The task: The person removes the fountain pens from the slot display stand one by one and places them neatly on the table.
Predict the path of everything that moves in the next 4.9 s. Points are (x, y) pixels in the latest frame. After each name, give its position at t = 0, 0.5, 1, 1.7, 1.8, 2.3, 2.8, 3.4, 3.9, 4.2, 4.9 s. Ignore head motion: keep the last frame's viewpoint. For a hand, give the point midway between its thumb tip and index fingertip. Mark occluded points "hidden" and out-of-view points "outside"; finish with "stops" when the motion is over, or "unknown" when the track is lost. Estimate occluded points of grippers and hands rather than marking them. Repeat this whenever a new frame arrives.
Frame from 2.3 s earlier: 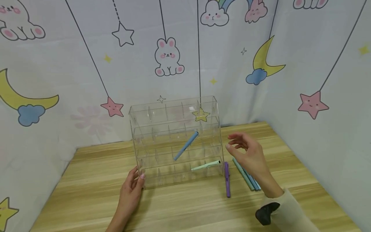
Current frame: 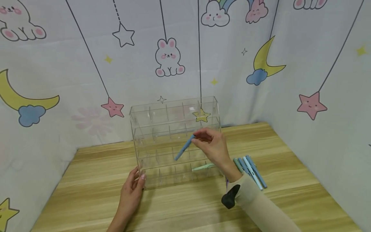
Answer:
blue fountain pen: (185, 147) (194, 140) (213, 134) (241, 144) (244, 147) (258, 159) (262, 167) (261, 169) stops
right hand: (190, 137) (200, 129) (219, 120) (239, 125) (241, 127) (249, 137) (250, 146) (248, 150) (248, 152) (249, 145) (237, 135)

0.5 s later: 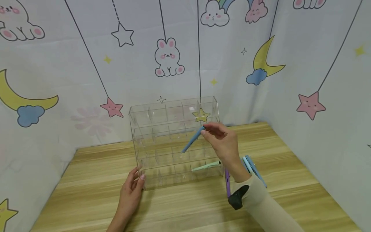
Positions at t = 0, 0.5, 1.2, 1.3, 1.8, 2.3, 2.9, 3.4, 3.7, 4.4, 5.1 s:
blue fountain pen: (193, 140) (212, 134) (241, 144) (244, 147) (258, 159) (261, 167) (260, 169) stops
right hand: (200, 129) (219, 120) (239, 126) (240, 127) (248, 137) (250, 146) (247, 150) (247, 151) (248, 145) (237, 135) (211, 158)

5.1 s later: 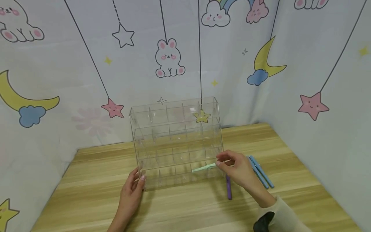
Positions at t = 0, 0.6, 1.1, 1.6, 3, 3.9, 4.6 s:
pale mint green fountain pen: (207, 167) (208, 166) (224, 153) (250, 155) (242, 175) (239, 181) (241, 181)
right hand: (212, 159) (213, 157) (229, 141) (244, 135) (228, 155) (225, 158) (223, 161)

